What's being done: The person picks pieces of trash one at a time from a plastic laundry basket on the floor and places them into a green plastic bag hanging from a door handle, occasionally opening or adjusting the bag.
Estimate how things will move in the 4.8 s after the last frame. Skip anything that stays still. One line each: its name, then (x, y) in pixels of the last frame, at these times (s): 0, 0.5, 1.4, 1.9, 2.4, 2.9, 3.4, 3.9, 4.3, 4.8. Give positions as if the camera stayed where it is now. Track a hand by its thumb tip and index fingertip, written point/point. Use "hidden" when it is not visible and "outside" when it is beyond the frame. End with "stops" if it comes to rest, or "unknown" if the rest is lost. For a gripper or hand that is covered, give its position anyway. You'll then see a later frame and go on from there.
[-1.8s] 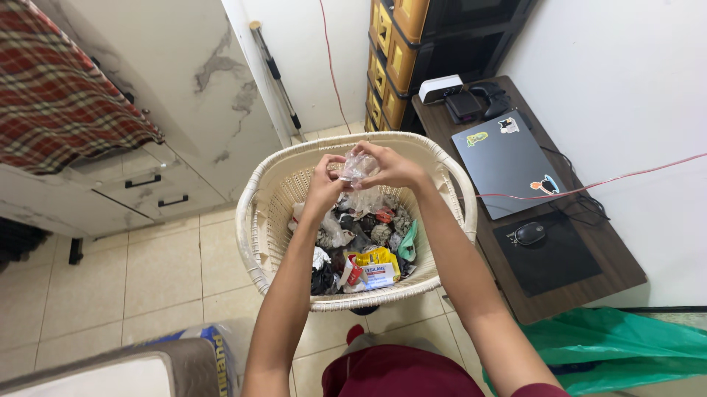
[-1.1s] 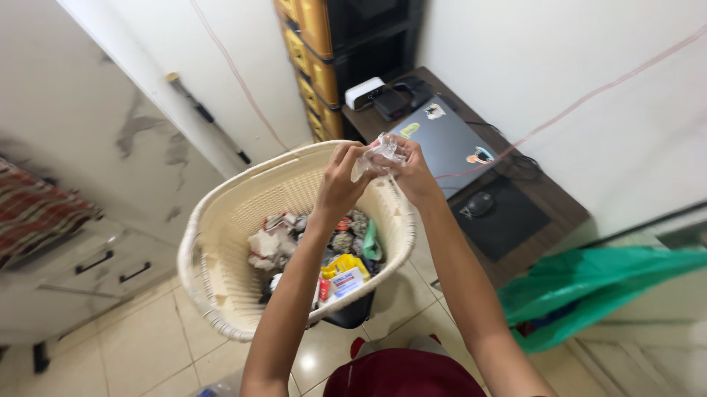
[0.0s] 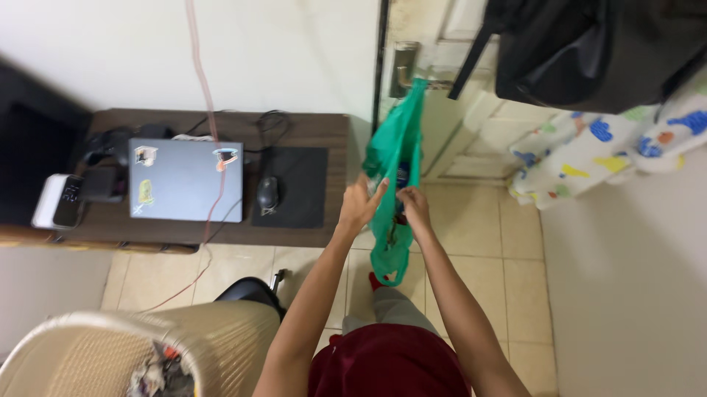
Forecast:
green plastic bag: (394, 176) (398, 170) (397, 172) (395, 177) (394, 176) (397, 178) (400, 184) (385, 180) stops
clear crumpled plastic wrapper: hidden hidden (406, 210) (403, 213) (402, 218) (403, 217) (385, 232) (385, 232) hidden hidden
left hand: (382, 182)/(369, 189) (408, 182)/(411, 172) (397, 228)/(394, 202) (404, 237)/(406, 222) (404, 227)/(409, 225) (413, 230)/(402, 224) (404, 280)/(401, 267) (371, 254)/(365, 252) (196, 253)/(190, 254) outside
right hand: (396, 190)/(396, 191) (404, 197)/(410, 182) (407, 232)/(411, 217) (399, 244)/(400, 229) (398, 244)/(402, 236) (428, 242)/(433, 236) (420, 256)/(414, 256) (380, 252)/(375, 249) (227, 239)/(226, 238) outside/(84, 395)

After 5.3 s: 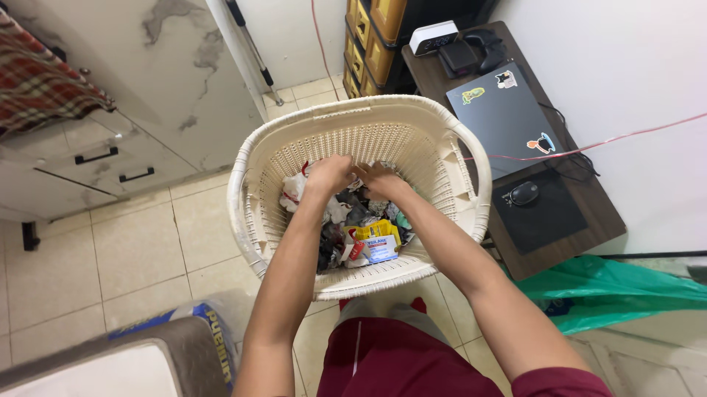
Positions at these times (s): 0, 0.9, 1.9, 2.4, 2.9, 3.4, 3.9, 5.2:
green plastic bag: (602, 292) (602, 292) (602, 292) (605, 314) (590, 309) (590, 309) (614, 316) (586, 293)
crumpled printed paper scrap: hidden (367, 165) (613, 223) (581, 356) (552, 334) hidden hidden hidden
left hand: (354, 178)/(347, 168) (365, 156)/(348, 149) (675, 174)/(653, 185) (600, 322)/(600, 309) (568, 325)/(574, 305) (567, 327)/(571, 304) (607, 311)/(596, 304) (321, 151)/(319, 146)
right hand: (366, 192)/(348, 165) (363, 181)/(372, 167) (617, 223)/(621, 208) (604, 353)/(589, 352) (574, 324)/(556, 321) (608, 325)/(587, 322) (626, 331)/(607, 318) (335, 186)/(338, 180)

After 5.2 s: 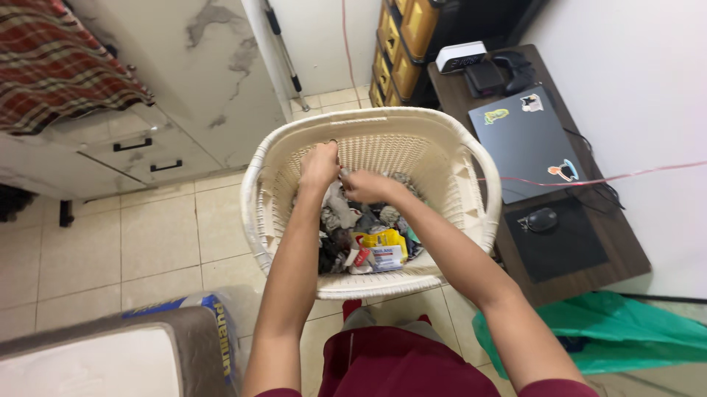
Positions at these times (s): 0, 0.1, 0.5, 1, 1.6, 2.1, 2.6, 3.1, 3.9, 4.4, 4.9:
thin translucent white plastic: (337, 201) (337, 201) (337, 190) (377, 166) (370, 147) (364, 148) (367, 158) (366, 154) (384, 153) (591, 211) hidden
yellow snack packet: (386, 240) (386, 240) (386, 240) (386, 240) (386, 240) (386, 240) (385, 244) (390, 210) (437, 176) (698, 250) (682, 386)
left hand: (335, 161)/(334, 155) (329, 159)/(326, 153) (325, 161)/(326, 153) (368, 162)/(366, 143) (380, 139)/(359, 138) (374, 171)/(358, 133) (361, 157)/(368, 143) (379, 152)/(367, 150) (404, 136)/(391, 164) (633, 202)/(580, 216) (649, 348)/(631, 328)
right hand: (345, 195)/(349, 190) (341, 209)/(345, 193) (353, 194)/(346, 178) (378, 148)/(373, 140) (366, 150)/(372, 141) (378, 211)/(388, 194) (392, 247)/(392, 235) (395, 200)/(403, 198) (465, 171)/(466, 174) outside outside

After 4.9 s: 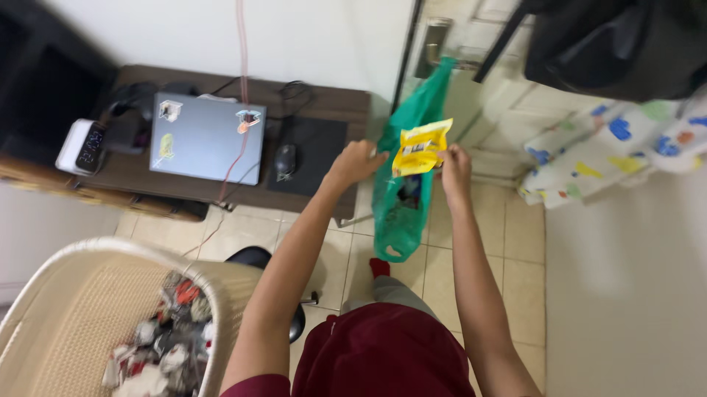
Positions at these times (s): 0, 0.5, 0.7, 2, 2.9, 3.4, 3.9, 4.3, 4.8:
green plastic bag: (407, 171) (415, 155) (414, 152) (419, 155) (412, 156) (413, 161) (409, 149) stops
yellow snack packet: (421, 148) (423, 200) (416, 190) (427, 151) hidden hidden hidden hidden hidden
left hand: (387, 154)/(372, 154) (407, 192)/(404, 173) (392, 185)/(388, 160) (398, 183)/(408, 189) (399, 190)/(394, 188) (405, 190)/(400, 184) (342, 148)/(345, 159) (153, 225)/(149, 213) (31, 377)/(23, 377)
right hand: (438, 150)/(440, 157) (424, 197)/(430, 200) (413, 189)/(419, 190) (418, 188)/(416, 210) (407, 144)/(435, 124) (408, 190)/(420, 171) (354, 160)/(358, 148) (187, 203)/(186, 194) (77, 365)/(75, 356)

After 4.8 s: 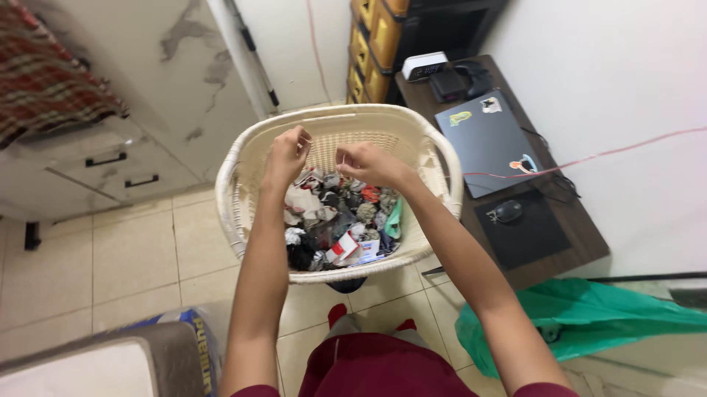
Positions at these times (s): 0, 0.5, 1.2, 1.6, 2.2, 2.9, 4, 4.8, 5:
green plastic bag: (585, 318) (585, 318) (585, 318) (585, 318) (585, 318) (572, 322) (548, 323) (565, 320) (565, 320)
white crumpled tissue: (304, 204) (304, 204) (317, 174) (340, 146) (493, 165) (600, 356) hidden hidden hidden
left hand: (312, 142)/(310, 137) (285, 135)/(279, 134) (325, 155)/(307, 130) (356, 171)/(342, 111) (507, 144)/(497, 136) (617, 319)/(596, 306) (538, 339)/(539, 311) (612, 284)/(592, 287) (612, 227)/(614, 225)
right hand: (340, 168)/(342, 163) (317, 224)/(291, 210) (320, 176)/(324, 156) (344, 141)/(349, 128) (481, 168)/(529, 131) (618, 342)/(606, 350) (551, 318)/(571, 336) (613, 299)/(601, 298) (609, 235)/(588, 240)

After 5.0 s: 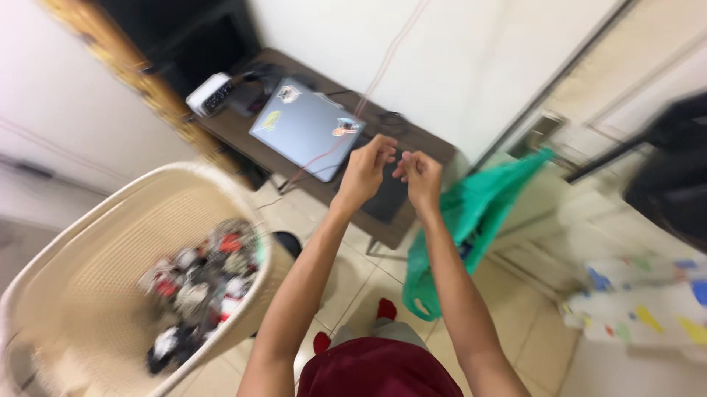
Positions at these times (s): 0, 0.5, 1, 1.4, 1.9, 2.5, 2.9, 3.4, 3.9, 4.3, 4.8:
gray crumpled paper ball: (235, 262) (235, 262) (235, 262) (232, 243) (227, 211) (219, 156) (439, 179) (450, 287) hidden hidden hidden
left hand: (387, 152)/(390, 148) (153, 225)/(144, 214) (163, 254)/(151, 251) (176, 251)/(165, 247) (137, 233)/(124, 238) (176, 186)/(180, 202) (392, 174)/(373, 182) (432, 281)/(431, 267) (422, 264)/(412, 264) (427, 242)/(423, 241) (300, 160)/(292, 153)
right hand: (404, 153)/(399, 165) (151, 208)/(175, 213) (229, 265)/(225, 264) (236, 260)/(230, 255) (181, 240)/(176, 229) (208, 154)/(216, 158) (425, 171)/(420, 183) (465, 268)/(453, 272) (479, 261)/(465, 256) (470, 246)/(455, 240) (342, 157)/(334, 158)

